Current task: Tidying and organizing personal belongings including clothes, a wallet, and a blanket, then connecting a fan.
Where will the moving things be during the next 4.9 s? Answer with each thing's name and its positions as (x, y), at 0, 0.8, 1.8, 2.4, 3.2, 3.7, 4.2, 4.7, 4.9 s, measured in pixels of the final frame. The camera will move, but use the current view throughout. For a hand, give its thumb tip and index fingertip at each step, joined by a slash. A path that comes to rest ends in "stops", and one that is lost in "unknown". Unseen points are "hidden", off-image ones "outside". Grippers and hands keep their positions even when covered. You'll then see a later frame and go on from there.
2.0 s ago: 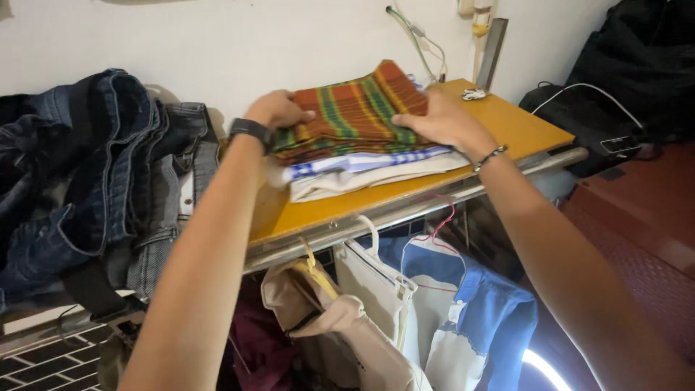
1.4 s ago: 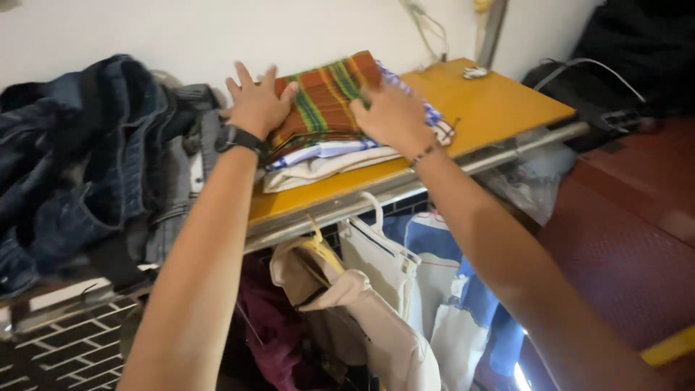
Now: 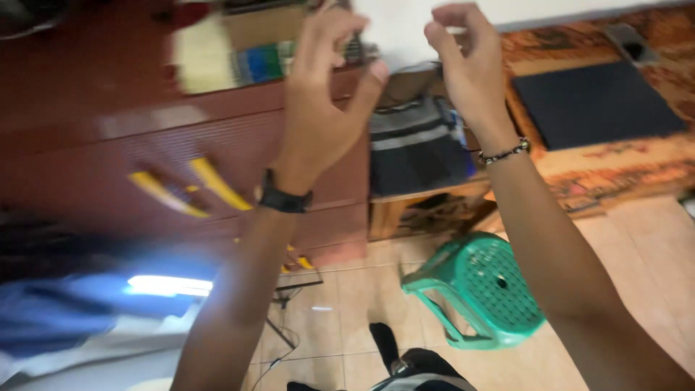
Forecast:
folded black cloth with gray stripes: (416, 147) (416, 147) (429, 194) (231, 277) outside outside outside outside hidden
left hand: (380, 65)/(356, 29) (427, 168)/(439, 152) (374, 197)/(363, 171) outside unknown
right hand: (432, 30)/(434, 21) (482, 166)/(476, 170) (394, 145)/(371, 146) (202, 212)/(165, 228) unknown

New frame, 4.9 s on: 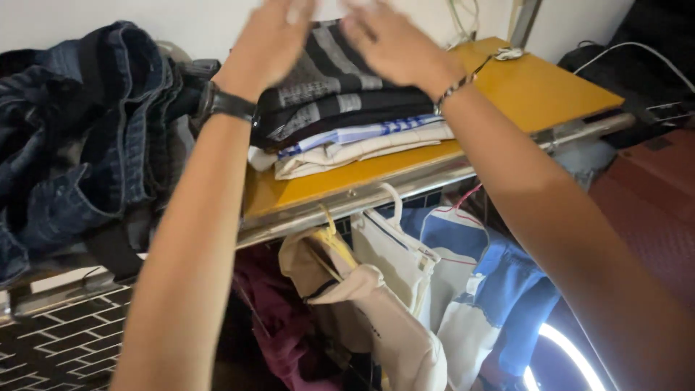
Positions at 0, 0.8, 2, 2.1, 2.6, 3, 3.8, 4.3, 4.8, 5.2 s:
colorful prayer mat with red fringe: outside outside outside outside outside outside outside outside (588, 247) (358, 73)
left hand: (310, 5)/outside (548, 27)/(537, 23) outside outside outside outside outside outside (526, 235)/(473, 225) (270, 34)/(250, 57)
right hand: (345, 25)/(343, 3) (651, 121)/(666, 96) outside outside outside outside unknown

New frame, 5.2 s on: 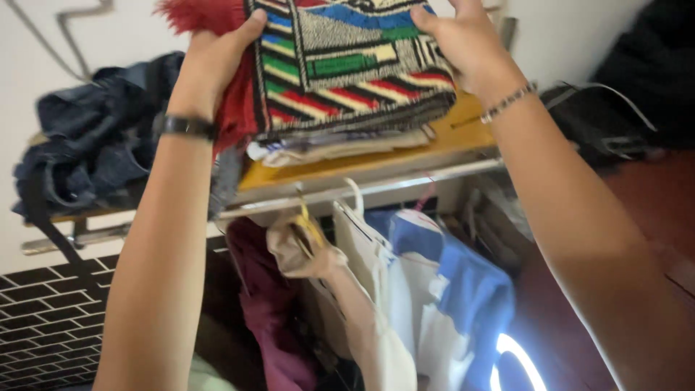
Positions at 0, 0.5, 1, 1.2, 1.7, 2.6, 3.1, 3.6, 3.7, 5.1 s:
colorful prayer mat with red fringe: (331, 60) (335, 50) (322, 57) (321, 45) (293, 53) hidden hidden hidden hidden hidden
dark brown leather wallet: hidden hidden hidden hidden hidden hidden (689, 151) outside outside hidden
small tan cardboard box: hidden hidden hidden hidden hidden hidden (694, 195) outside outside hidden
left hand: (259, 18)/(250, 38) (282, 23)/outside (315, 48)/(319, 36) (286, 26)/(279, 22) (273, 52)/(271, 36) (513, 111)/(513, 106) outside/(670, 152) outside outside unknown
right hand: (415, 11)/outside outside (336, 41)/(346, 30) (343, 25)/(354, 20) (314, 49)/(324, 34) (679, 159)/(679, 157) outside outside outside unknown

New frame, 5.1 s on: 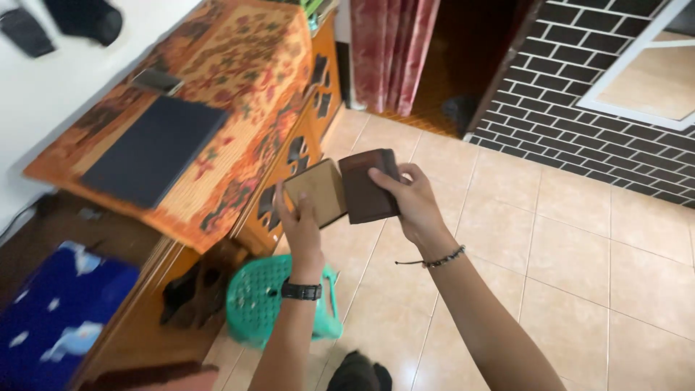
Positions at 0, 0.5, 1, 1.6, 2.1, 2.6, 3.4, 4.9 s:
dark brown leather wallet: (369, 186) (412, 105) (406, 35) outside outside outside outside hidden
small tan cardboard box: (317, 193) (342, 117) (336, 42) outside outside outside outside hidden
left hand: (303, 195)/(284, 180) (332, 110)/(314, 114) (330, 34)/(315, 47) outside outside outside outside (259, 217)/(254, 225)
right hand: (376, 171)/(385, 170) (422, 89)/(416, 94) (413, 21)/(406, 30) outside outside outside outside (200, 137)/(202, 146)

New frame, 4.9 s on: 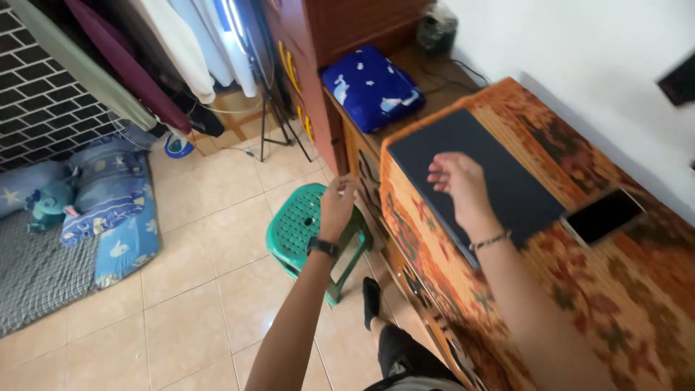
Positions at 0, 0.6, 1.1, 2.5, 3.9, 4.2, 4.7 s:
folded blue whale-print blanket: (371, 88) (369, 94) (361, 96) (89, 213) (110, 208) (106, 206) (112, 248)
left hand: (351, 183)/(351, 179) (357, 120)/(338, 127) (352, 113)/(346, 116) (88, 226)/(91, 227) (115, 220)/(115, 229) (126, 215)/(105, 209) (113, 223)/(96, 220)
right hand: (444, 161)/(436, 160) (397, 95)/(418, 91) (376, 109)/(393, 115) (122, 204)/(132, 203) (114, 197)/(115, 181) (120, 209)/(104, 192) (138, 199)/(136, 181)

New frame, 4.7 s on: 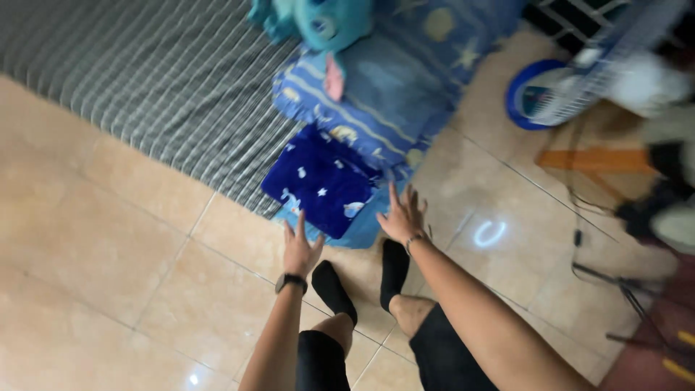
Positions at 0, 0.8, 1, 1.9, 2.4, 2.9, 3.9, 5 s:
left hand: (327, 237)/(303, 209) (496, 370)/(457, 293) outside/(534, 341) outside outside outside (617, 289)/(571, 262) (542, 345)/(512, 311)
right hand: (378, 215)/(393, 180) (534, 370)/(577, 351) outside/(601, 390) outside outside (693, 151)/outside outside outside/(685, 380)

